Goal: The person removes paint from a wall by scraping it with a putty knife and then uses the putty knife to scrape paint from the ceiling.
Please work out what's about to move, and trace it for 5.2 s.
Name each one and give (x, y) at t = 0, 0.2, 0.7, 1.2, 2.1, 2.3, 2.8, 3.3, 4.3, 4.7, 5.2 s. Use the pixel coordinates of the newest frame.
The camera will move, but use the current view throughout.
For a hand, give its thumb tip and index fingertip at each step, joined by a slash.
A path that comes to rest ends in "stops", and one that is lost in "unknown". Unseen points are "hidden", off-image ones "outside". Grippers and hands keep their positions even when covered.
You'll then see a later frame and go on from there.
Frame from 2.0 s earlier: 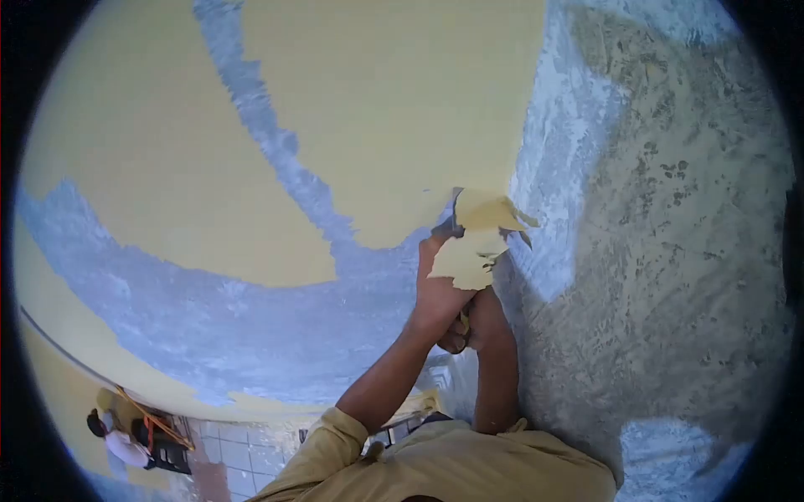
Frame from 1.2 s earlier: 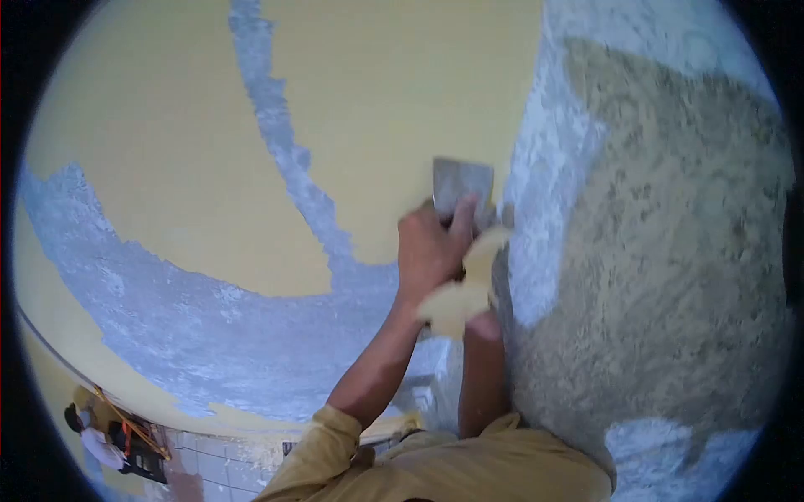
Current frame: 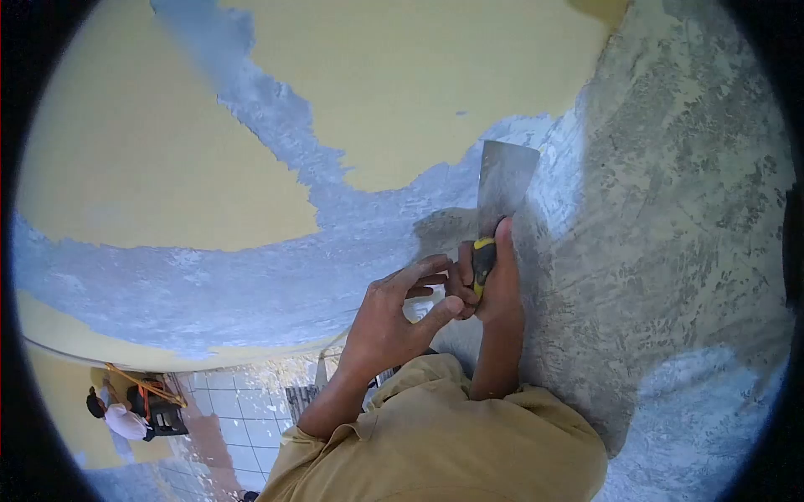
putty knife with gray and yellow handle: (495, 216) (492, 218) (474, 214) (397, 248) (411, 236) (404, 241) (387, 237) (428, 239) (423, 239) (420, 228) (403, 229)
left hand: (453, 302)/(442, 262) (434, 289)/(421, 258) (418, 279)/(406, 254) (398, 243)/(402, 253) (410, 217)/(420, 245) (401, 223)/(408, 253) (387, 207)/(397, 240) (434, 215)/(428, 259) (429, 210)/(422, 251) (428, 185)/(424, 232) (411, 193)/(411, 232)
right hand: (513, 223)/(474, 281) (509, 221)/(473, 281) (492, 215)/(450, 284) (414, 260)/(391, 304) (419, 248)/(390, 290) (416, 250)/(387, 296) (397, 247)/(371, 287) (451, 254)/(426, 312) (441, 250)/(420, 303) (442, 234)/(410, 284) (420, 240)/(394, 293)

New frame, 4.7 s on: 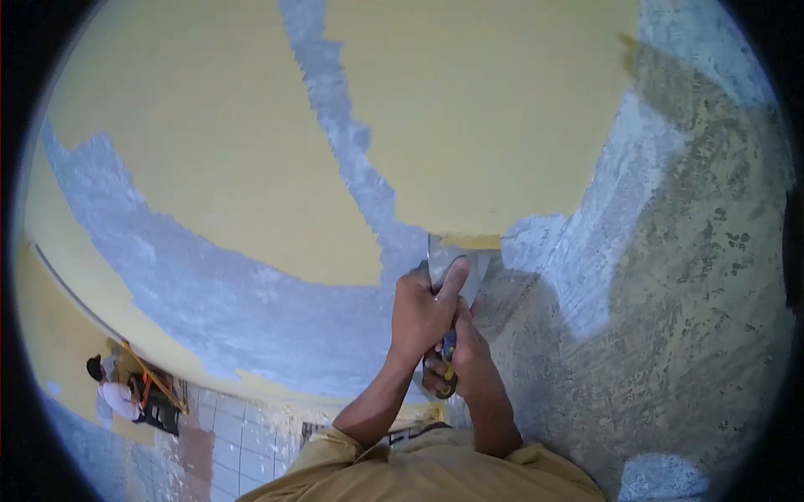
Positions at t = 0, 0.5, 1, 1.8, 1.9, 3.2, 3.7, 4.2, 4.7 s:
putty knife with gray and yellow handle: (455, 291) (442, 291) (463, 247) (488, 285) (491, 279) (468, 265) (476, 283) (487, 256) (439, 285)
left hand: (464, 260)/(458, 296) (452, 264)/(448, 295) (472, 226)/(454, 257) (502, 253)/(495, 287) (509, 246)/(502, 277) (481, 247)/(469, 277) (481, 257)/(478, 286) (497, 223)/(481, 251) (439, 255)/(441, 287)
right hand: (470, 297)/(440, 332) (454, 302)/(427, 338) (473, 268)/(436, 318) (501, 298)/(472, 335) (508, 290)/(479, 325) (484, 289)/(443, 325) (488, 300)/(454, 337) (498, 274)/(456, 319) (446, 299)/(417, 337)

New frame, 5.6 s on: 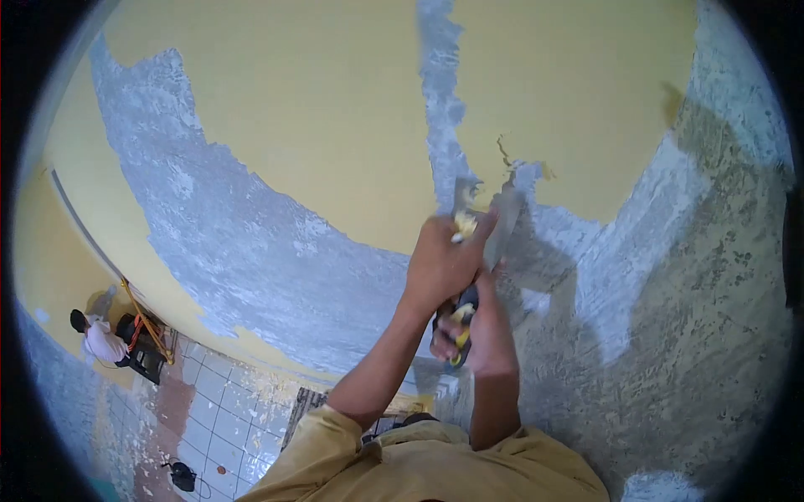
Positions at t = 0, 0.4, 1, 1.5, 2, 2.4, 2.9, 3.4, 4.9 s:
putty knife with gray and yellow handle: (484, 257) (492, 245) (502, 244) (532, 161) (483, 232) (498, 167) (523, 285) (511, 273) (517, 272)
left hand: (493, 219)/(484, 243) (510, 190)/(491, 205) (507, 197)/(493, 237) (552, 120)/(532, 128) (485, 190)/(471, 206) (509, 98)/(486, 123) (460, 270)/(451, 268) (516, 253)/(503, 274) (512, 233)/(515, 263)
right hand: (487, 261)/(453, 301) (501, 236)/(469, 279) (496, 249)/(467, 293) (551, 174)/(507, 221) (491, 224)/(459, 277) (522, 148)/(483, 196) (541, 300)/(503, 299) (523, 292)/(486, 322) (529, 298)/(498, 325)

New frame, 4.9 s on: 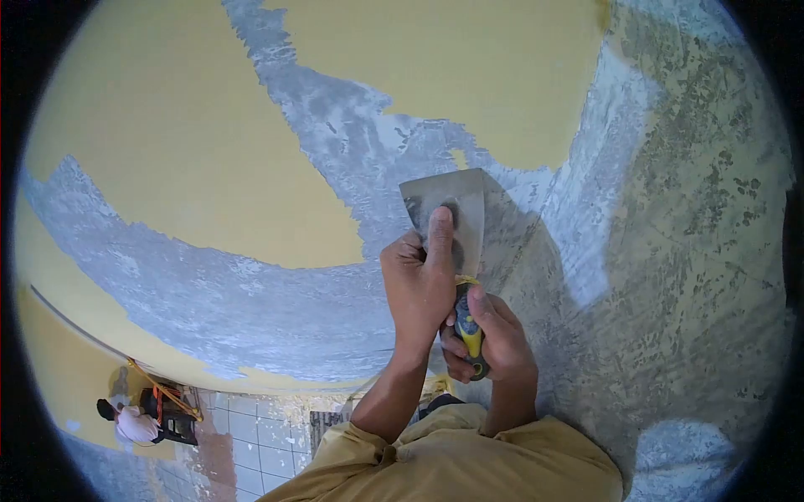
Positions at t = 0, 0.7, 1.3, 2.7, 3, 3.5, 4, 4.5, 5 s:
putty knife with gray and yellow handle: (460, 257) (443, 259) (433, 234) (410, 233) (420, 235) (411, 224) (401, 214) (374, 215) (387, 178)
left hand: (441, 214)/(458, 244) (424, 210)/(437, 238) (397, 165)/(424, 206) (421, 162)/(435, 191) (420, 166)/(442, 193) (411, 153)/(430, 183) (396, 127)/(425, 161) (364, 113)/(395, 153) (365, 97)/(373, 126)
right hand: (481, 285)/(454, 324) (460, 282)/(434, 320) (452, 251)/(425, 303) (429, 234)/(405, 289) (442, 239)/(420, 291) (430, 227)/(408, 278) (418, 214)/(397, 269) (387, 207)/(372, 275) (380, 170)/(364, 242)

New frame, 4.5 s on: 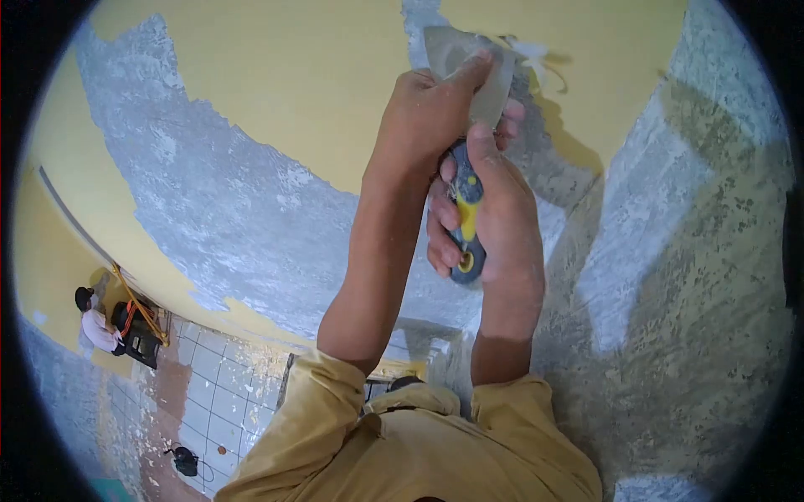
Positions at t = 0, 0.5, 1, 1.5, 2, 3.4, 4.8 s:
putty knife with gray and yellow handle: (470, 141) (489, 117) (479, 76) (471, 78) (451, 111) (478, 37) (451, 20)
left hand: (486, 65)/(492, 106) (488, 56)/(477, 83) (495, 17)/(484, 26) (480, 21)/(463, 28) (477, 20)/(471, 45) outside outside
right hand: (491, 132)/(457, 185) (499, 102)/(465, 153) (492, 58)/(454, 108) (482, 52)/(448, 108) (467, 73)/(433, 122) outside/(456, 47) outside/(434, 28)

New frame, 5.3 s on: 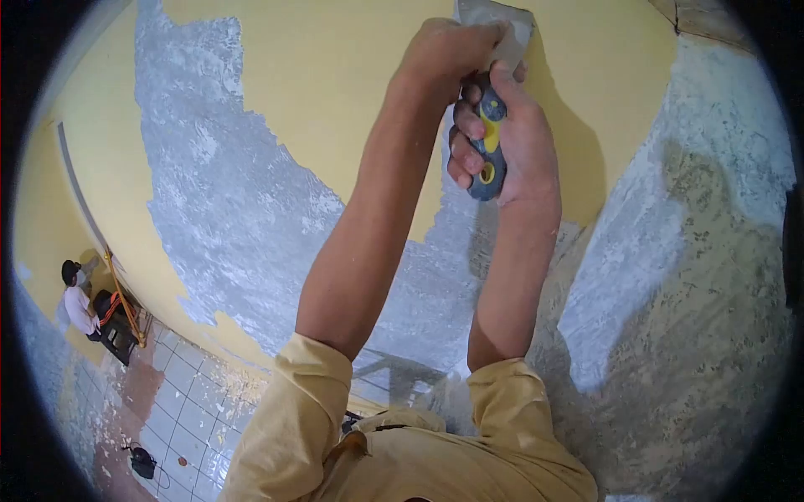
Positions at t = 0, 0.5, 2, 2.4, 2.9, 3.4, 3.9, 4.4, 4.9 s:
putty knife with gray and yellow handle: (490, 90) (494, 99) (511, 87) (487, 82) (353, 275) (458, 272) (468, 275) (389, 278) (338, 69)
left hand: (501, 26)/(485, 56) (511, 38)/(497, 71) (508, 1)/(491, 33) (491, 5)/(482, 37) (244, 316)/(250, 321) (244, 383)/(243, 400) (329, 338)/(326, 328) (369, 362)/(377, 328) (198, 49)/(246, 48)
right hand: (503, 61)/(480, 96) (514, 81)/(481, 110) (515, 47)/(500, 81) (498, 46)/(473, 80) (362, 296)/(364, 306) (448, 308)/(449, 291) (458, 299)/(444, 295) (388, 294)/(360, 292) (415, 301)/(384, 291)

